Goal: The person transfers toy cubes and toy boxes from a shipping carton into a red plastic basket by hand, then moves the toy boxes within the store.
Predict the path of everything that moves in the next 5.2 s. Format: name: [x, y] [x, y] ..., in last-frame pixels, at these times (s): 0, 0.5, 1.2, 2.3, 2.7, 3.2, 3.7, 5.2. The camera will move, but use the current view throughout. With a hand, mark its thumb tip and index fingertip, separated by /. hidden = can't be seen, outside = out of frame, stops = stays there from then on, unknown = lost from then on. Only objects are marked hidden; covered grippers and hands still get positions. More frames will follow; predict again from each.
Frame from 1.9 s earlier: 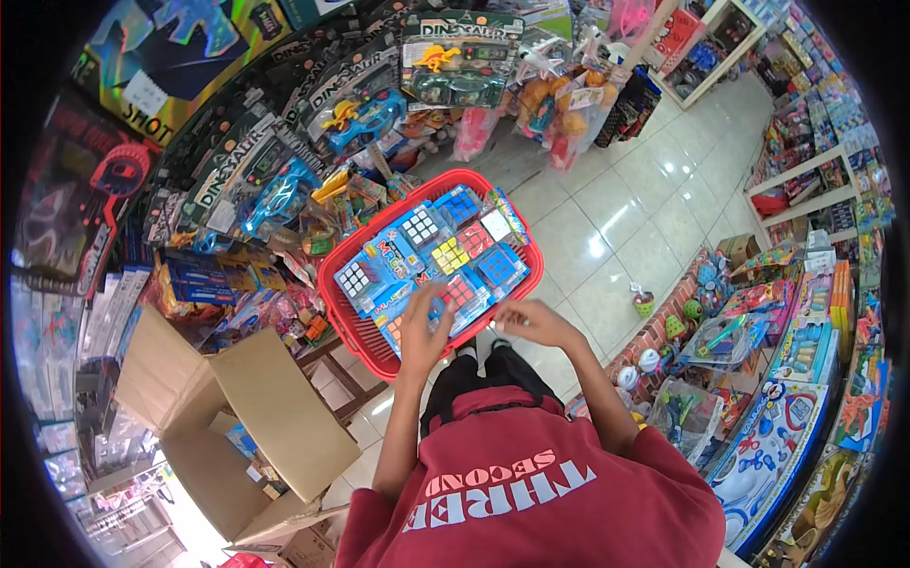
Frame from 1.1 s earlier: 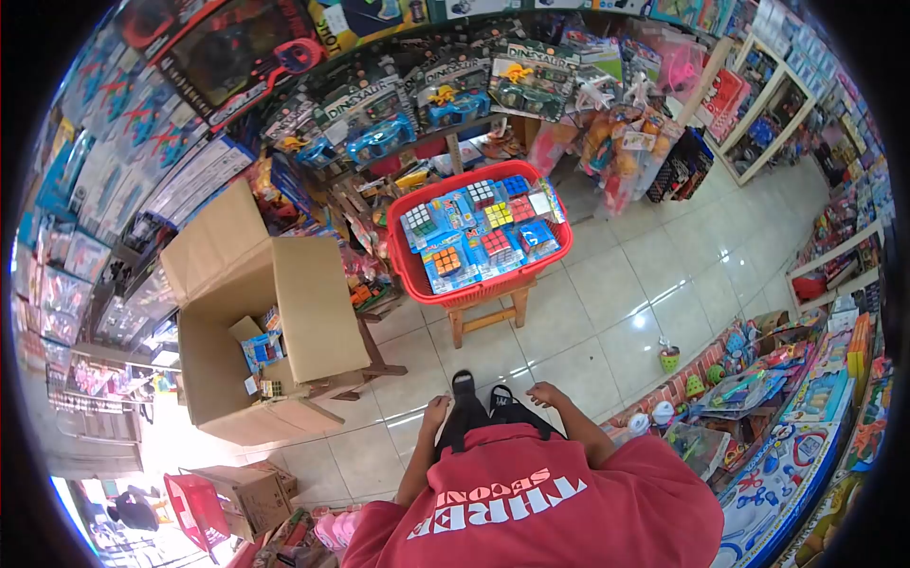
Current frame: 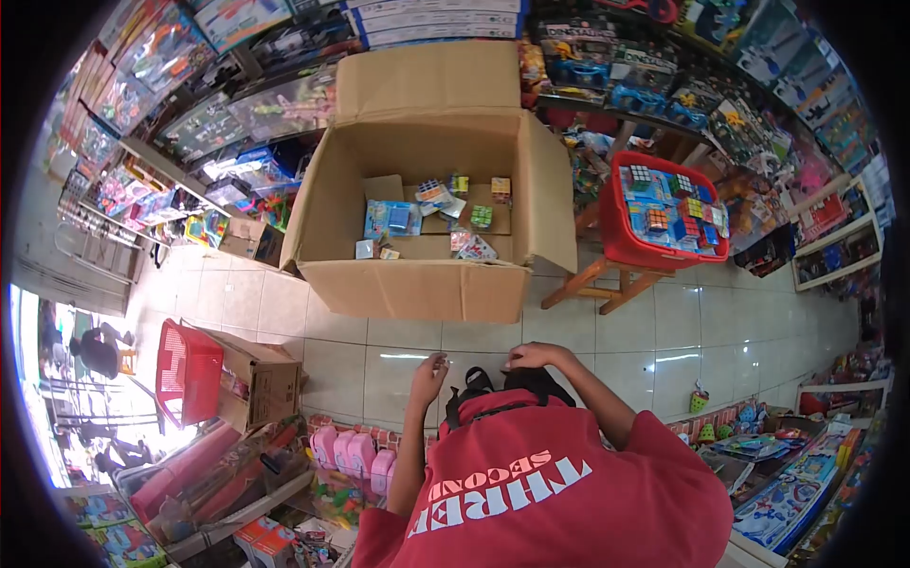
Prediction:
wrapped puzzle cube with green face: [482, 216] [480, 212] [479, 209] [418, 222] [421, 205] [425, 205] [426, 209] [660, 262]
wrapped puzzle cube with orange face: [461, 240] [461, 240] [461, 240] [463, 246] [440, 202] [428, 192] [428, 194] [660, 235]
wrapped puzzle cube with yellow and red faces: [500, 187] [500, 187] [500, 187] [500, 187] [500, 187] [496, 175] [485, 205] [678, 287]
left hand: [447, 364]/[443, 355] [378, 219]/[381, 209] [409, 220]/[411, 209] [417, 230]/[427, 216] [420, 215]/[437, 201] [425, 215]/[434, 201] [426, 218]/[434, 205] [655, 286]/[655, 247]
right hand: [507, 368]/[510, 362] [441, 221]/[446, 217] [475, 220]/[485, 207] [460, 244]/[466, 238] [441, 204]/[442, 201] [491, 204]/[494, 180] [483, 227]/[495, 205] [685, 291]/[672, 276]

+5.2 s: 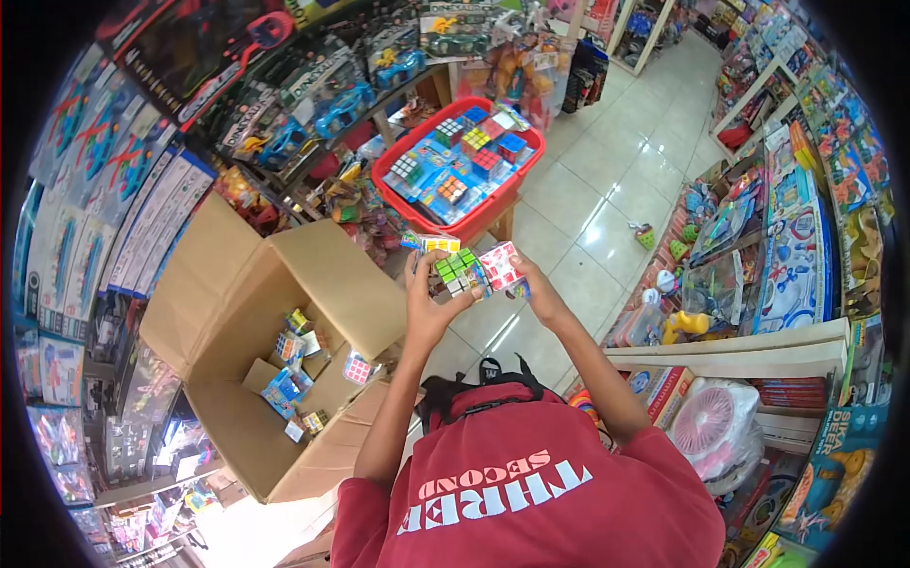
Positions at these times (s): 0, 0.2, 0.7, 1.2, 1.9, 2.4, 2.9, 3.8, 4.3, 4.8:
wrapped puzzle cube with green face: [459, 271] [480, 251] [420, 184] [407, 158] [427, 150] [395, 158] [393, 141] [439, 166] stops
wrapped puzzle cube with orange face: [438, 246] [465, 225] [402, 158] [391, 136] [419, 120] [420, 121] [429, 142] [428, 127] [428, 127] [427, 141]
wrapped puzzle cube with yellow and red faces: [500, 267] [518, 242] [469, 147] [453, 145] [454, 144] [454, 144] [454, 144] [456, 154] stops
left hand: [478, 292]/[446, 257] [499, 262]/[471, 236] [434, 183]/[409, 169] [418, 155]/[395, 147] [432, 147]/[421, 130] [405, 152]/[385, 145] [406, 135]/[380, 132] [444, 174]/[425, 153] [443, 170]/[428, 147] [442, 167]/[432, 156]
right hand: [513, 258]/[493, 249] [529, 247]/[512, 233] [473, 158]/[475, 133] [456, 161]/[452, 132] [429, 128]/[417, 123] [430, 133]/[413, 113] [439, 151]/[419, 140] [465, 163]/[452, 141] [459, 150]/[447, 132] [436, 150]/[434, 135]

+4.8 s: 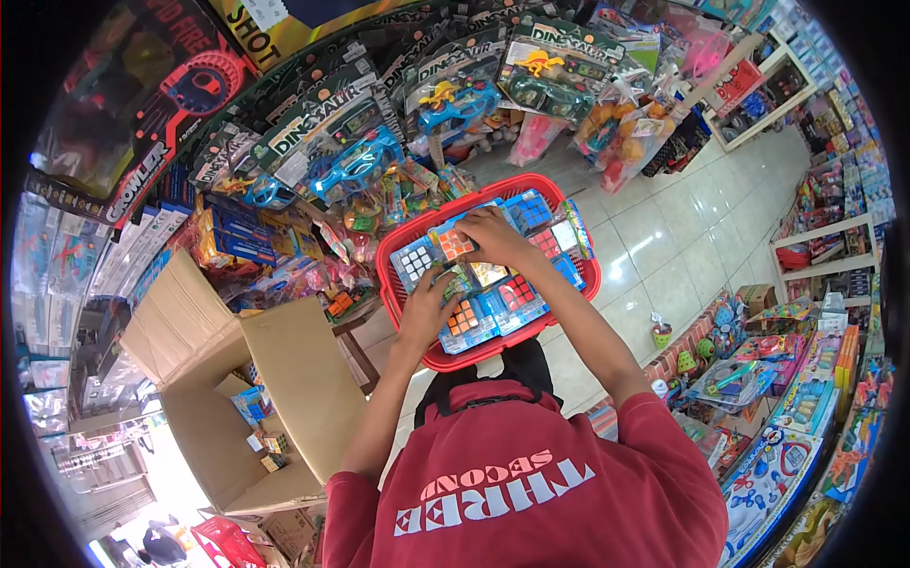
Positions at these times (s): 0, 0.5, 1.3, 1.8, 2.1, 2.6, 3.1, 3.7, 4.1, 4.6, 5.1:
wrapped puzzle cube with colorful label: hidden hidden hidden hidden hidden hidden [273, 357] [273, 357] [273, 357] [272, 356] [292, 355]
left hand: [458, 298]/[452, 276] [458, 297]/[454, 274] [463, 341]/[444, 311] [467, 343]/[446, 309] [453, 357]/[435, 344] [451, 433]/[447, 433] [412, 481]/[413, 480] [340, 524]/[339, 518] [227, 505]/[224, 495] [229, 423]/[229, 415] [244, 419]/[245, 411]
right hand: [463, 258]/[467, 237] [471, 254]/[469, 238] [476, 297]/[462, 278] [482, 298]/[470, 275] [511, 357]/[509, 343] [489, 401]/[495, 396] [477, 425]/[483, 422] [391, 526]/[395, 512] [253, 529]/[252, 518] [273, 375]/[274, 364] [280, 364]/[279, 346]

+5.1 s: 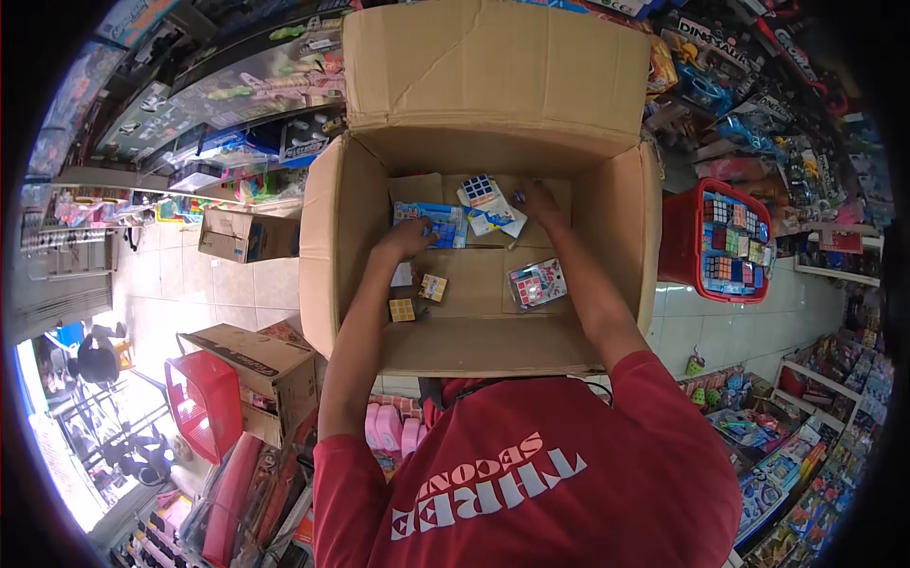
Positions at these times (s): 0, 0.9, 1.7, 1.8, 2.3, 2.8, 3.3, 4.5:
wrapped puzzle cube with colorful label: [520, 199] [413, 246] [421, 286] [429, 285] [435, 281] [391, 293] [386, 269] [383, 271]
wrapped puzzle cube with red and green faces: [432, 287] [432, 288] [466, 273] [462, 263] [424, 248] [363, 265] [351, 249] [339, 258]
puzzle cube with white and blue faces: [402, 274] [402, 274] [402, 274] [402, 274] [402, 274] [402, 274] [402, 274] [446, 283]
left hand: [436, 238]/[428, 228] [417, 258]/[407, 230] [430, 292]/[426, 268] [436, 289]/[433, 248] [430, 283]/[410, 213] [381, 296]/[337, 232] [373, 275]/[337, 215] [367, 279]/[329, 221]
right hand: [513, 200]/[519, 181] [425, 278]/[416, 255] [462, 270]/[459, 253] [462, 258]/[465, 238] [423, 255]/[428, 210] [385, 240]/[371, 225] [404, 215]/[394, 213] [441, 283]/[443, 264]

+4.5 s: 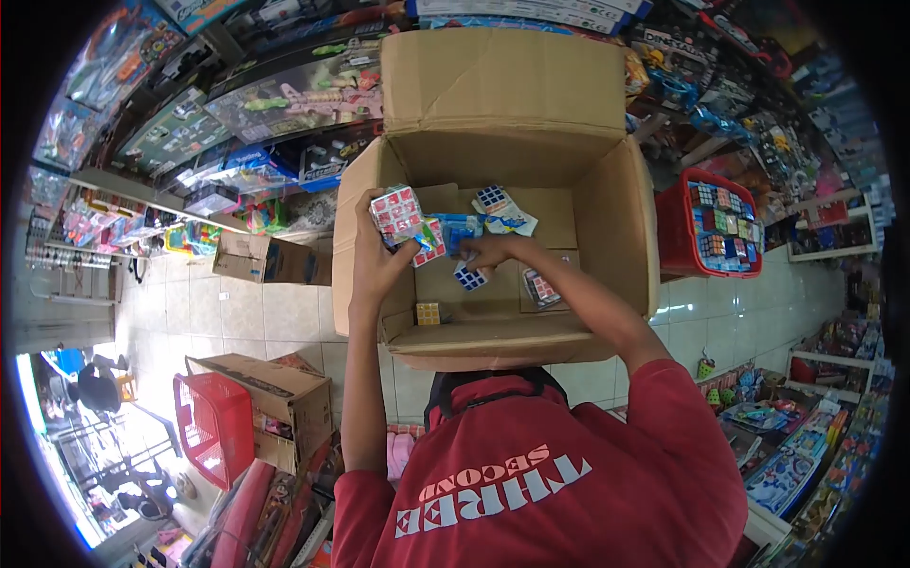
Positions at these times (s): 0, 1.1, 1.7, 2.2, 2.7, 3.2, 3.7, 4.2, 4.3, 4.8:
wrapped puzzle cube with colorful label: [425, 243] [675, 362] [717, 340] [717, 261] [707, 238] [708, 237] [727, 250] [712, 247] [702, 241] [695, 235]
wrapped puzzle cube with red and green faces: [397, 213] [681, 322] [721, 311] [712, 234] [698, 213] [700, 214] [727, 227] [728, 230] [728, 230] [710, 241]
puzzle cube with white and blue faces: [471, 275] [708, 342] [734, 335] [741, 227] [706, 217] [703, 219] stops
left hand: [414, 243]/[382, 191] [675, 354]/[683, 292] [717, 330]/[723, 292] [717, 250]/[707, 220] [706, 230]/[691, 202] [707, 229]/[694, 203] [723, 245]/[720, 209] [708, 248]/[703, 209] [699, 240]/[694, 208] [695, 230]/[688, 215]
right hand: [467, 273]/[467, 259] [707, 341]/[703, 315] [736, 339]/[733, 319] [740, 240]/[748, 226] [710, 231]/[714, 218] [711, 234]/[713, 218] [736, 215]/[726, 209] [732, 236]/[730, 221] [729, 240]/[730, 224] [709, 254]/[711, 236]

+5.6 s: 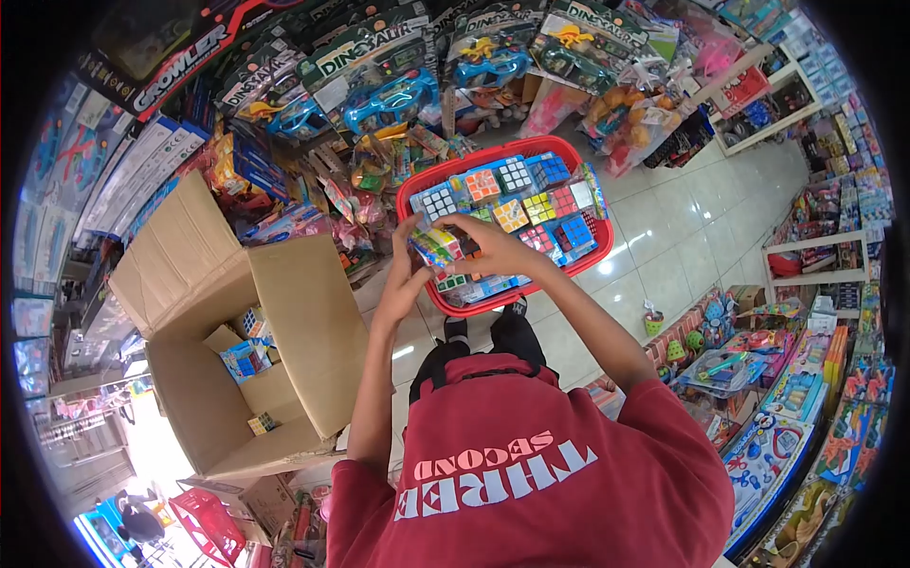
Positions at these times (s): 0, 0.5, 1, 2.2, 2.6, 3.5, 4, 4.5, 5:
wrapped puzzle cube with colorful label: [441, 247] [514, 243] [512, 257] stops
left hand: [433, 269]/[415, 215] [477, 254]/[468, 223] [491, 285]/[486, 242] [511, 284]/[506, 242] [525, 290]/[515, 253] [451, 432]/[450, 430] [381, 469]/[379, 465] [263, 510]/[258, 501] [223, 396]/[219, 382]
right hand: [449, 272]/[439, 228] [527, 263]/[508, 218] [535, 271]/[522, 248] [527, 277]/[525, 253] [539, 292]/[543, 271] [521, 389]/[525, 385] [423, 438]/[426, 431] [321, 533]/[320, 522] [221, 406]/[229, 394]

